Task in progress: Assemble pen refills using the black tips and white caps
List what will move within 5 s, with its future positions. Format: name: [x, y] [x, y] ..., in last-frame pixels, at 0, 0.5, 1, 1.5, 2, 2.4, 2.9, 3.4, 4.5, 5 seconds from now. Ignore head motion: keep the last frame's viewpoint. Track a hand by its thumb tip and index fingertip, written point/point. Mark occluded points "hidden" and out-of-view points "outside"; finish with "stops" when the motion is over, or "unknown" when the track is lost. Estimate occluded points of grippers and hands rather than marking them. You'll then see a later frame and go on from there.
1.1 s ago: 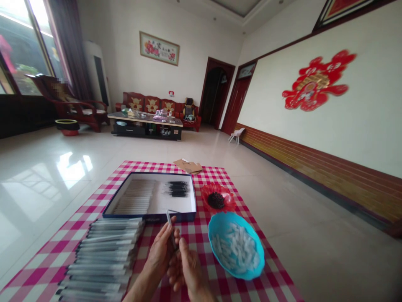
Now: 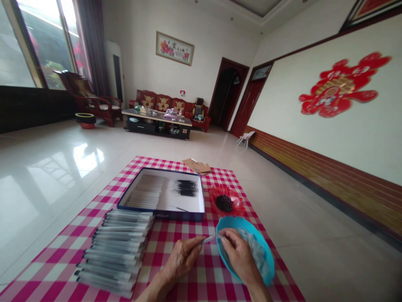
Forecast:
translucent pen with black end: [199, 239] [204, 243] [200, 240] [196, 238] [195, 237] [195, 237] [195, 236] [207, 243] [199, 252] [165, 236]
translucent white pen cap: [219, 236] [216, 239] [210, 230] [205, 229] [205, 231] [204, 232] [203, 231] [215, 232] [205, 244] [178, 228]
right hand: [222, 237]/[219, 234] [220, 238]/[215, 238] [213, 229]/[208, 221] [208, 226]/[204, 223] [207, 227]/[204, 227] [207, 227]/[205, 227] [207, 223]/[206, 224] [222, 224]/[215, 221] [209, 237]/[204, 234] [200, 244]/[194, 237]

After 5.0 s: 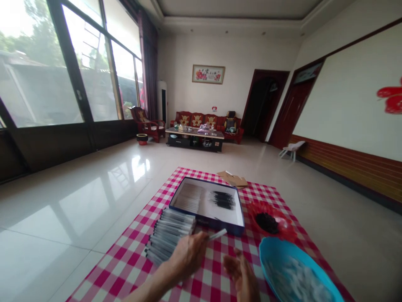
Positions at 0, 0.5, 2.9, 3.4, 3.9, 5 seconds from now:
translucent pen with black end: [209, 238] [178, 216] hidden hidden hidden hidden
translucent white pen cap: [220, 234] [188, 219] hidden hidden hidden hidden
thin black ink refill: [217, 219] [217, 219] [217, 219] [218, 219] [218, 219] [235, 217]
left hand: [204, 242]/[209, 243] [175, 218]/[180, 218] [219, 223]/[220, 228] stops

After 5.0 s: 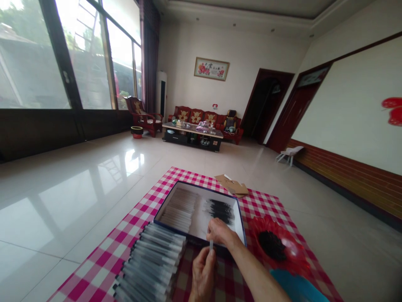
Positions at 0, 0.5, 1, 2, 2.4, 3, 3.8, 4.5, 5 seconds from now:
translucent pen barrel: [211, 248] [225, 263] [237, 291] [237, 285] [239, 284] [235, 281] [234, 281] [233, 281] [235, 289]
thin black ink refill: [236, 243] [253, 247] [274, 296] [247, 287] [247, 289] hidden hidden hidden hidden
small black pen tip: hidden hidden hidden hidden hidden hidden hidden [255, 283] [245, 292]
left hand: [214, 249]/[218, 255] [226, 267]/[228, 256] [240, 295]/[250, 288] [238, 292]/[246, 282] [235, 290]/[243, 277] [234, 287]/[244, 279] [233, 286]/[242, 277] [233, 285]/[241, 275] [236, 293]/[245, 287]
right hand: [203, 226]/[206, 226] [257, 234]/[263, 220] [299, 299]/[314, 287] [253, 299]/[247, 288] outside/[255, 289] [278, 239]/[276, 235] [263, 240]/[264, 240] [261, 288]/[251, 278] [247, 298]/outside

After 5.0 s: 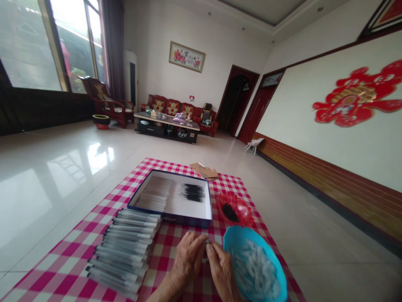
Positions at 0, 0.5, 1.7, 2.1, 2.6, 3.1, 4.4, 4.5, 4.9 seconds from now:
translucent pen barrel: [200, 242] [200, 243] [189, 245] [188, 244] [188, 242] stops
right hand: [208, 245]/[202, 252] [208, 245]/[203, 237] unknown

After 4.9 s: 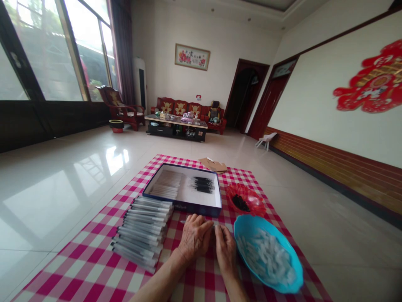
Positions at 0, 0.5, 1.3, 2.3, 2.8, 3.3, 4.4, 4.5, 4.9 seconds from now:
translucent pen barrel: [201, 225] [200, 224] [199, 224] [200, 222] [202, 216] [200, 219] [218, 230] stops
small black pen tip: [215, 225] [215, 224] [215, 224] [216, 225] [216, 226] [201, 241] hidden hidden hidden
translucent white pen cap: hidden hidden hidden hidden hidden hidden [241, 220] [239, 222] [232, 224]
left hand: [210, 228]/[215, 227] [210, 228]/[214, 229] [211, 229]/[214, 230] [214, 228]/[218, 228] [206, 220]/[207, 218] [205, 215]/[203, 205] [218, 233]/[223, 226] [219, 233]/[223, 227] [219, 233]/[225, 229]

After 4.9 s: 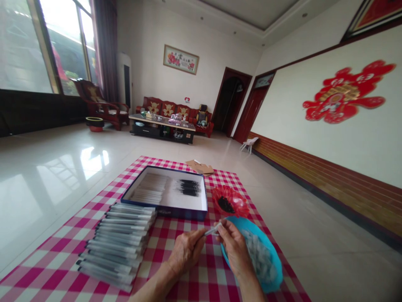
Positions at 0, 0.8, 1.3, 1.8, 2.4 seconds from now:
translucent pen barrel: [203, 235] [201, 234] [202, 235] [201, 225] [104, 257]
translucent white pen cap: [217, 227] [214, 229] [214, 230] [214, 217] hidden
left hand: [204, 238]/[210, 233] [200, 238]/[204, 235] [199, 238]/[203, 234] [199, 230]/[202, 227] [95, 261]/[109, 255]
right hand: [219, 225]/[220, 222] [216, 226]/[215, 222] [214, 225]/[215, 223] [219, 234]/[222, 221] [181, 263]/[179, 253]

